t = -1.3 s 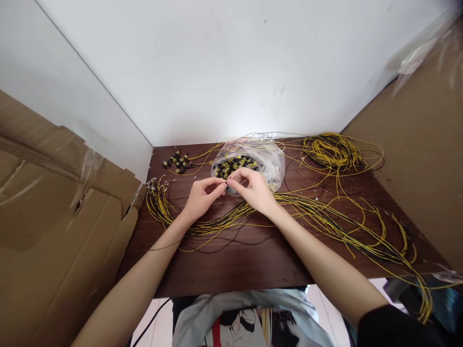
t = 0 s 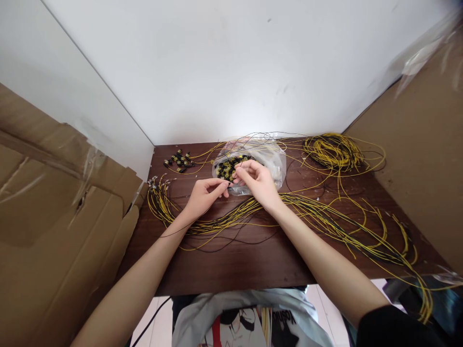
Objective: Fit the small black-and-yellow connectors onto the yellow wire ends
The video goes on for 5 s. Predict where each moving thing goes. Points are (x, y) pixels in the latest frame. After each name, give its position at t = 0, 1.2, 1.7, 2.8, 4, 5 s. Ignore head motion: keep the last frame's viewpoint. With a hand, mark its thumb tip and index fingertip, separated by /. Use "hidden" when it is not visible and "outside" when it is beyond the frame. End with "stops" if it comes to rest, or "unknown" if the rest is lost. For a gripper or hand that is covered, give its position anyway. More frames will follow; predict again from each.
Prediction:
left hand: (230, 184)/(233, 188) (226, 179)/(231, 178) stops
right hand: (236, 168)/(237, 170) (235, 176)/(234, 176) (231, 182)/(229, 183) (231, 182)/(230, 184) (234, 180)/(231, 184) (237, 170)/(237, 174)

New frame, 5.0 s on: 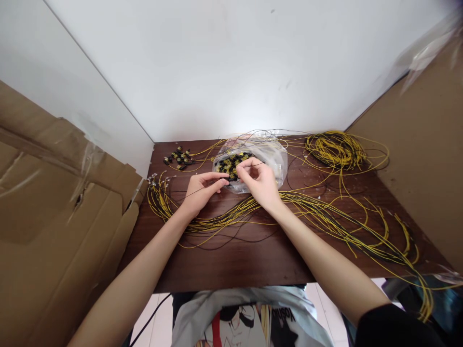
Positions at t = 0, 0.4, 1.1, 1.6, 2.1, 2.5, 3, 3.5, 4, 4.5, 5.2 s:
right hand: (237, 168)/(238, 171) (234, 179)/(229, 179) (241, 169)/(239, 170) (239, 170)/(238, 169) (236, 182)/(229, 178) (235, 181)/(230, 177) (246, 169)/(245, 165) (230, 178)/(232, 182) (240, 164)/(243, 173) (231, 176)/(234, 182) (231, 176)/(235, 183)

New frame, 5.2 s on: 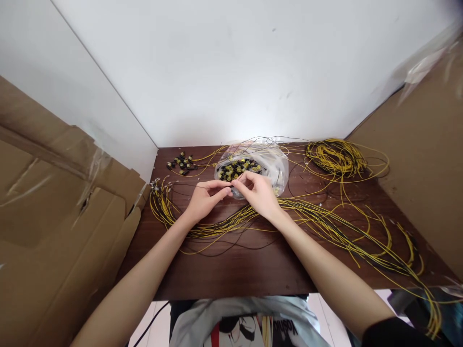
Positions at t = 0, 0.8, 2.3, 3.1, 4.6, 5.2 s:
right hand: (233, 182)/(237, 189) (233, 181)/(233, 184) (232, 183)/(232, 184) (231, 183)/(232, 182) stops

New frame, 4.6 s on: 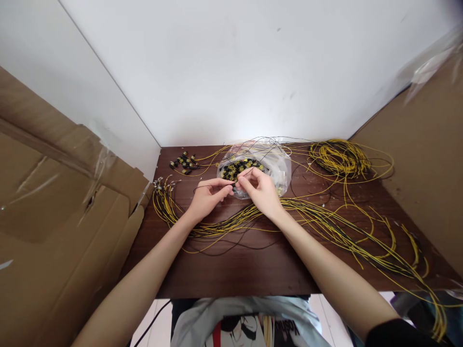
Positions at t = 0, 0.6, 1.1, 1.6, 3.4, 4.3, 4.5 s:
thin black wire: (237, 180) (237, 182) (237, 184) (237, 183) (222, 185) (234, 186) (233, 186)
right hand: (240, 178)/(239, 178) (238, 180)/(238, 181) (238, 180)/(237, 181) (237, 181)/(237, 184) (264, 189)/(252, 191) (237, 189)/(235, 191) (236, 189)/(235, 191)

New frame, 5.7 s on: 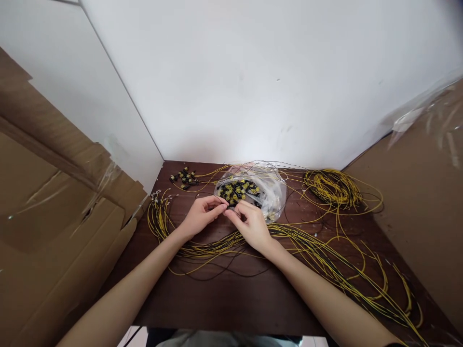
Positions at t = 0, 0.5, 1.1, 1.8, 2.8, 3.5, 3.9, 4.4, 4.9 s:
right hand: (228, 212)/(234, 223) (239, 209)/(236, 236) (230, 211)/(229, 210) (230, 213)/(229, 215) (229, 214)/(229, 218) (230, 215)/(231, 222) stops

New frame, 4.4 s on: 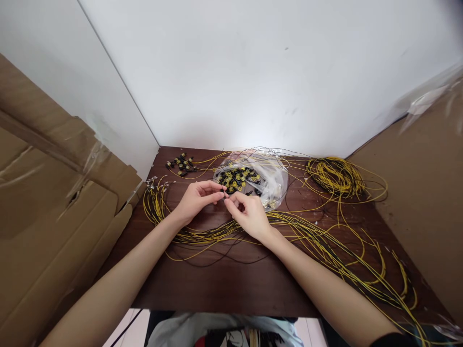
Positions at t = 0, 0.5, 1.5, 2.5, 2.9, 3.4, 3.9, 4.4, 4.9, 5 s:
left hand: (226, 195)/(225, 191) (224, 194)/(224, 188) (223, 193)/(222, 189) (226, 195)/(225, 190) (222, 191)/(222, 185) (221, 189)/(220, 183) (221, 191)/(218, 188) (223, 199)/(220, 199) (224, 197)/(227, 190) (225, 196)/(227, 190)
right hand: (227, 202)/(229, 210) (227, 202)/(229, 212) (227, 204)/(231, 213) (227, 202)/(228, 210) (228, 205)/(233, 216) (226, 204)/(234, 216) (226, 204)/(234, 216) (227, 202)/(225, 200) (226, 202)/(226, 209) (226, 202)/(226, 209)

